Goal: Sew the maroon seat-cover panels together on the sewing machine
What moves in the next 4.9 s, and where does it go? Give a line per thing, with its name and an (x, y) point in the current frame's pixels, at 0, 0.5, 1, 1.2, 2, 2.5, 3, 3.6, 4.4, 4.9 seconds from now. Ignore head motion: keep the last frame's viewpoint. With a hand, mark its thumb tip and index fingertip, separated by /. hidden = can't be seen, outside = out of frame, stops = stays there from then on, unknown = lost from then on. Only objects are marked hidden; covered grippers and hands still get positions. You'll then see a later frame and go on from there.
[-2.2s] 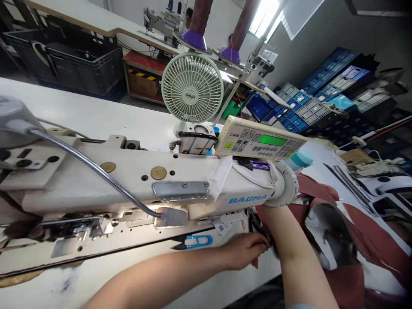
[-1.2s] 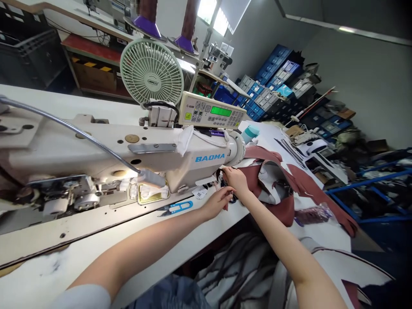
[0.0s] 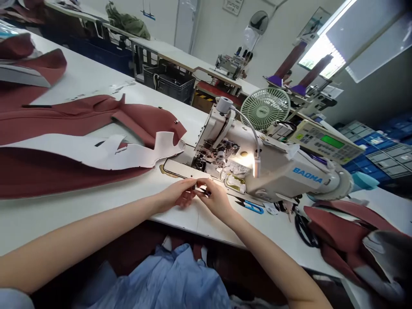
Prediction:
purple thread snips: (203, 191) (207, 172) (203, 173) (202, 174) (211, 189) hidden hidden (213, 186) (221, 190) (221, 190)
maroon seat-cover panel with white backing: (87, 156) (87, 156) (87, 156) (87, 156) (87, 156) (87, 156) (87, 156) (87, 156) (82, 166) (83, 198)
left hand: (199, 180)/(200, 189) (195, 172)/(189, 180) (189, 177)/(186, 181) (189, 180)/(186, 184) (196, 194)/(196, 193) (193, 163)/(187, 163) (187, 158)/(177, 163) (208, 196)/(209, 191) (162, 174)/(168, 167) (149, 174)/(155, 165)
right hand: (197, 190)/(196, 184) (205, 172)/(204, 166) (204, 175)/(202, 167) (203, 176)/(201, 166) (212, 187)/(207, 185) (203, 168)/(202, 170) (199, 171)/(202, 172) (214, 187)/(215, 185) unknown

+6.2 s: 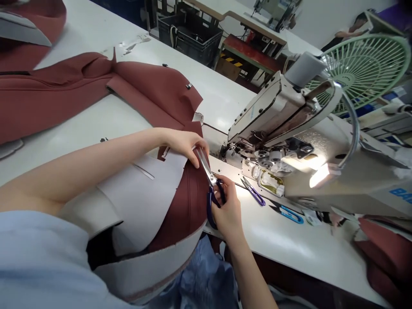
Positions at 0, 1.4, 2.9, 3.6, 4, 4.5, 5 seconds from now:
large dark-handled scissors: (213, 186) (217, 202) (217, 199) (217, 195) (217, 194) stops
left hand: (201, 167)/(205, 160) (198, 167)/(200, 165) (196, 161)/(202, 151) (196, 163)/(203, 152) (196, 163)/(203, 152) (197, 167)/(205, 157) (197, 168)/(204, 157)
right hand: (209, 194)/(215, 177) (218, 212)/(220, 200) (218, 205)/(218, 197) (218, 202)/(219, 195) (215, 199)/(218, 193) stops

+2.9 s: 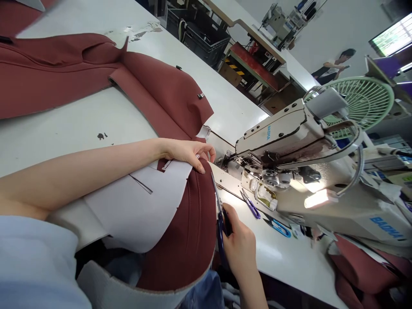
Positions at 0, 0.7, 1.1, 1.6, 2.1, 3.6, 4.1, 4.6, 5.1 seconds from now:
large dark-handled scissors: (221, 215) (222, 211) (222, 210) (227, 212) (227, 210) (226, 215) (226, 215) (224, 217) (236, 218)
left hand: (204, 174)/(211, 162) (204, 175)/(211, 164) (204, 176)/(211, 164) (205, 181)/(213, 169) stops
right hand: (219, 219)/(219, 209) (219, 216)/(220, 207) (218, 213)/(219, 206) (220, 215)/(223, 207) (220, 213)/(223, 205) (219, 219)/(222, 210) (220, 219)/(224, 212) (218, 223)/(223, 214) (224, 220)/(227, 210)

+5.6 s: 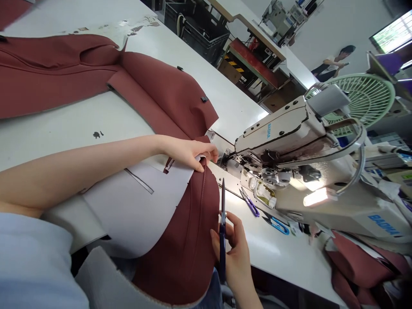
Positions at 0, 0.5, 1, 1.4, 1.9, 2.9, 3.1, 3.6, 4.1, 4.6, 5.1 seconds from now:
large dark-handled scissors: (223, 228) (235, 220) (237, 217) (239, 213) (238, 208) (315, 282) (322, 268) stops
maroon seat-cover panel with white backing: (158, 211) (163, 215) (163, 214) (163, 214) (163, 214) (175, 215) (176, 216) (169, 222) (167, 219) (160, 214) (168, 212)
left hand: (203, 172)/(214, 164) (208, 176)/(220, 164) (209, 176)/(220, 163) (209, 176)/(220, 164) (208, 176)/(220, 164) (219, 152)/(222, 146) (211, 147)/(217, 138) (205, 166)/(202, 166) (204, 164)/(212, 166) (214, 152)/(213, 157) (209, 171)/(217, 164)
right hand: (213, 229)/(219, 215) (229, 228)/(232, 211) (231, 223)/(234, 210) (232, 220)/(235, 206) (232, 213)/(235, 203) (316, 283)/(326, 287) (324, 266)/(334, 263) (258, 193)/(256, 184) (241, 192)/(230, 179) (212, 182)/(205, 174) (215, 182)/(211, 171)

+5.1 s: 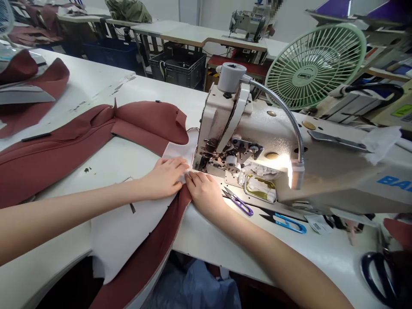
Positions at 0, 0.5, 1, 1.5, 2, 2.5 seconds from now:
maroon seat-cover panel with white backing: (140, 221) (137, 182) (136, 200) (150, 215) (156, 220) (157, 220)
left hand: (180, 175)/(188, 167) (184, 169)/(194, 165) (182, 171)/(196, 164) (194, 181)/(200, 169) (197, 185)/(203, 172) (196, 184)/(201, 173)
right hand: (191, 185)/(187, 175) (191, 180)/(188, 171) (194, 189)/(187, 177) (208, 196)/(198, 187) (212, 199)/(202, 192) (212, 198)/(201, 190)

